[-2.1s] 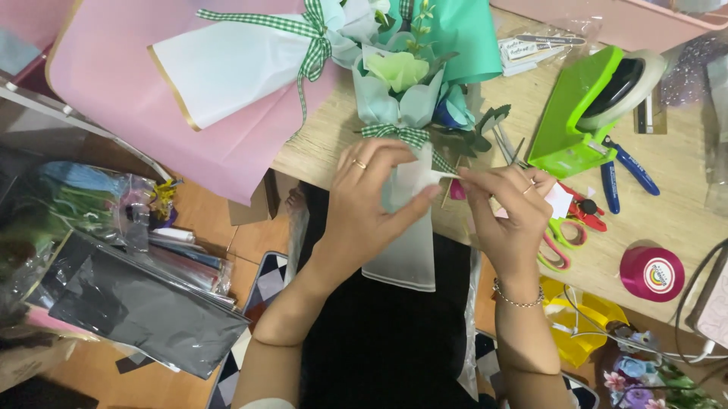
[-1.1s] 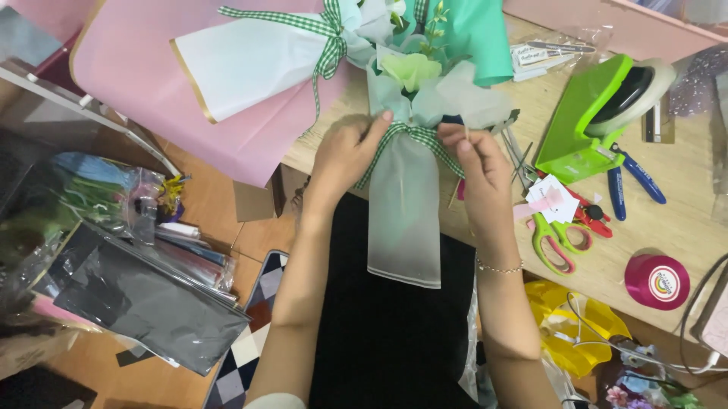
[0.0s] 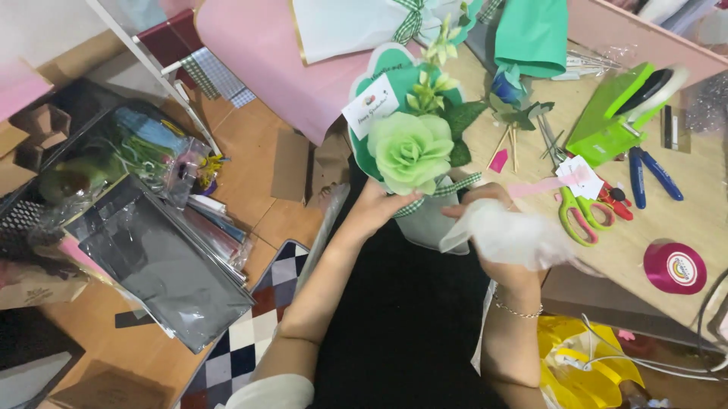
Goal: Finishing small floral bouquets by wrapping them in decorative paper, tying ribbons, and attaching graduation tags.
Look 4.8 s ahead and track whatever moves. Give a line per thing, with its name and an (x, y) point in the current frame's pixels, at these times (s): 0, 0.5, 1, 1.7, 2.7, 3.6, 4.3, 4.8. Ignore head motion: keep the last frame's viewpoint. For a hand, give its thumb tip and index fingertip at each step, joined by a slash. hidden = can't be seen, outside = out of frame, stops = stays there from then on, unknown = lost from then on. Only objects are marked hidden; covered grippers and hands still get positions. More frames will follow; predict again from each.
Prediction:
light green rose bouquet in translucent wrap: (414, 157) (432, 187) (419, 181) (404, 184) (429, 191) (439, 198) (446, 196) (444, 202)
white tulle puff on a stick: (506, 236) (504, 214) (523, 282) (515, 305) (481, 273) (480, 247) (486, 237) (479, 250)
left hand: (420, 199)/(406, 152) (443, 230)/(426, 175) (449, 233)/(430, 175) (450, 231)/(427, 170) (444, 235)/(415, 170) (439, 244)/(419, 176) (432, 245)/(430, 178) (437, 237)/(418, 174)
right hand: (467, 226)/(447, 214) (446, 212)/(447, 209) (442, 219)/(444, 221) (442, 226)/(440, 235) (441, 232)/(439, 225) (434, 229)/(467, 211) (458, 221)/(483, 201) (450, 222)/(466, 213)

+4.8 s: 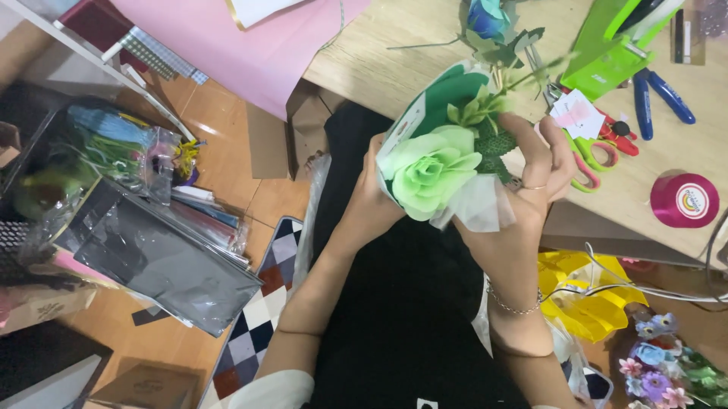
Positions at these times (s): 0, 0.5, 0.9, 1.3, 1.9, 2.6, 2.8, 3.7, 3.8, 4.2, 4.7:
light green rose bouquet in translucent wrap: (435, 157) (436, 167) (393, 134) (378, 120) (339, 119) (360, 128) (359, 128) (374, 134) (373, 134) (372, 129) (382, 135)
white tulle puff on a stick: (478, 202) (489, 213) (452, 149) (431, 142) (228, 111) (247, 97) (251, 93) (283, 99) (284, 100) (284, 80) (296, 92)
left hand: (432, 196)/(403, 130) (423, 188)/(386, 134) (422, 164)/(386, 122) (403, 149)/(371, 119) (302, 112)/(320, 96) (320, 114)/(363, 89) (318, 119)/(357, 97) (344, 119)/(370, 99) (347, 117)/(372, 98) (346, 110)/(370, 99) (357, 120)/(380, 108)
right hand: (443, 177)/(458, 164) (472, 187)/(497, 187) (436, 194)/(452, 183) (416, 209)/(409, 199) (473, 170)/(475, 163) (493, 219)/(473, 178) (478, 218)/(465, 177) (426, 179)/(415, 151) (432, 173)/(403, 162) (428, 202)/(416, 182) (438, 231)/(420, 225)

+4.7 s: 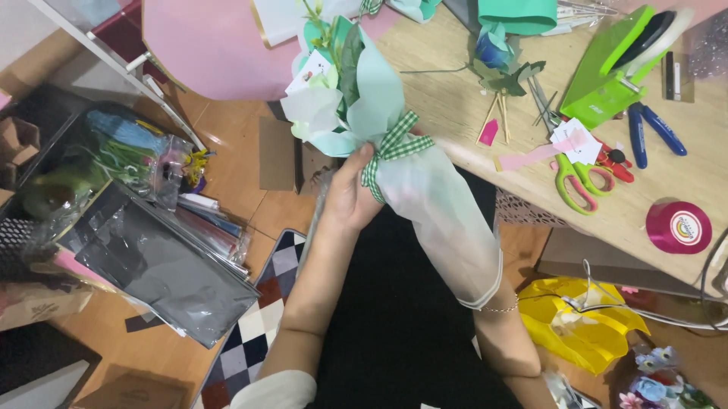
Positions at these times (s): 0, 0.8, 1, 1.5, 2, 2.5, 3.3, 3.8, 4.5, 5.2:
light green rose bouquet in translucent wrap: (389, 153) (327, 107) (322, 20) outside outside outside outside outside (512, 13) outside
white tulle puff on a stick: (311, 109) (302, 126) (311, 47) outside outside outside (559, 9) (550, 70) (528, 80) (426, 20)
left hand: (367, 138)/(389, 129) (312, 130)/(307, 94) (300, 70)/(291, 14) outside outside outside (497, 29)/outside (510, 82)/(454, 45) (490, 89)/(452, 53) (393, 49)/outside
right hand: (439, 248)/(421, 242) (505, 211)/(492, 212) (494, 206)/(486, 203) (495, 190)/(485, 184) (525, 159)/(512, 155) (535, 130)/(521, 127) (517, 45)/(529, 18) (513, 66)/(534, 56) (512, 82)/(518, 88) (494, 107)/(496, 95)

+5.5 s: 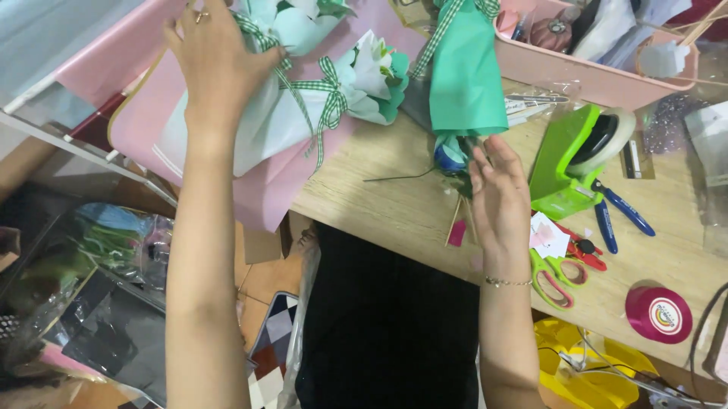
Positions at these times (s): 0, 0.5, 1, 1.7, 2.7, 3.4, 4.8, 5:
light green rose bouquet in translucent wrap: (264, 45) (288, 35) (204, 151) (204, 151) (204, 151) hidden hidden hidden
teal bouquet wrapper with gingham bow: (466, 51) (474, 29) (568, 94) (361, 243) (310, 267) (325, 296) (324, 334) (324, 337)
teal and blue artificial rose: (452, 155) (452, 155) (452, 155) (452, 155) (455, 148) (581, 193) (349, 304) (362, 312)
left hand: (282, 48)/outside (305, 30)/outside (410, 96)/(432, 95) (383, 229)/(365, 184) (333, 281)/(296, 232) (356, 300)/(330, 252) (353, 306)/(333, 269) (362, 315)/(338, 275)
right hand: (486, 170)/(491, 136) (510, 93)/(503, 67) (592, 152)/(587, 84) (438, 339)/(415, 320) (418, 175)/(415, 171) (499, 184)/(492, 162) (352, 304)/(351, 291) (356, 312)/(357, 303)

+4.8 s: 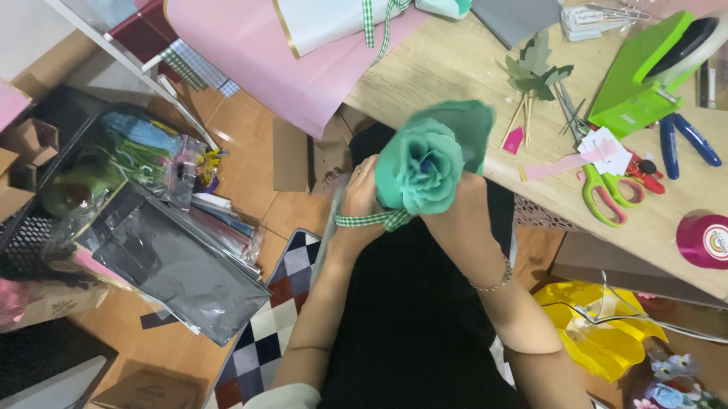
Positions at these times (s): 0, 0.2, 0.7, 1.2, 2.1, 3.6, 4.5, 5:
teal bouquet wrapper with gingham bow: (421, 165) (425, 160) (430, 163) (436, 158) (420, 164) (403, 159) (405, 183) (410, 182)
teal and blue artificial rose: (428, 166) (443, 170) (447, 172) (436, 178) (413, 140) (384, 140) (412, 225) (423, 224)
green leaf sprig on a wooden stick: (532, 73) (532, 73) (532, 73) (532, 73) (532, 73) (583, 62) (594, 45) (582, 255)
left hand: (411, 197)/(397, 153) (421, 204)/(403, 158) (418, 218)/(407, 158) (417, 222)/(409, 161) (424, 193)/(401, 147) (405, 194)/(395, 163) (422, 195)/(394, 147) (421, 187)/(398, 151)
right hand: (423, 176)/(426, 159) (429, 181)/(433, 168) (443, 206)/(453, 173) (430, 219)/(435, 171) (535, 123)/(541, 119) (583, 85)/(591, 78) (574, 118)/(598, 71) (473, 218)/(502, 213)

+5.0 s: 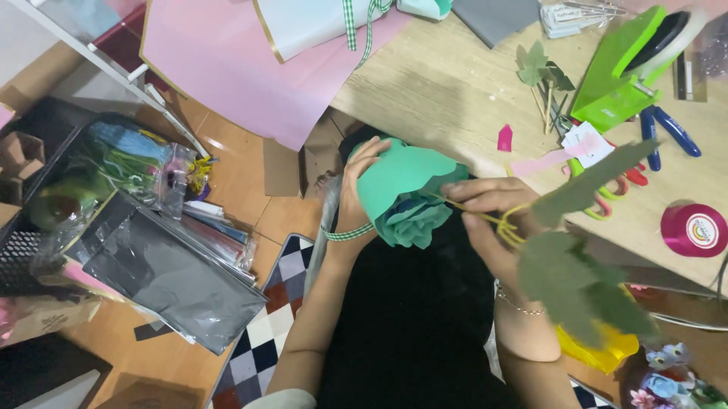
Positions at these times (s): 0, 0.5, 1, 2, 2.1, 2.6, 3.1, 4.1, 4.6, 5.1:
teal bouquet wrapper with gingham bow: (398, 180) (399, 180) (402, 183) (414, 184) (415, 184) (418, 187) (409, 191) (414, 199) (418, 200) (418, 195)
teal and blue artificial rose: (412, 222) (415, 225) (419, 228) hidden hidden hidden (422, 225) (431, 234) (410, 217) (418, 207)
green leaf sprig on a wooden stick: (563, 244) (466, 207) (485, 217) (481, 190) (482, 190) (477, 209) (456, 215) (430, 172) (436, 168) (431, 148)
left hand: (409, 185)/(385, 150) (416, 188)/(389, 150) (421, 194)/(393, 155) (412, 189)/(398, 160) (409, 187)/(398, 160) (419, 193)/(408, 161) (423, 200)/(411, 165) (417, 221)/(410, 179) (413, 219)/(408, 183) (416, 231)/(416, 199)
right hand: (459, 213)/(487, 207) (417, 193)/(427, 201) (426, 195)/(438, 192) (430, 181)/(435, 180) (429, 181)/(434, 180) (442, 191)/(446, 188) (434, 203)/(436, 196) (456, 211)/(442, 188) (480, 221)/(478, 205) (452, 193)/(444, 171)

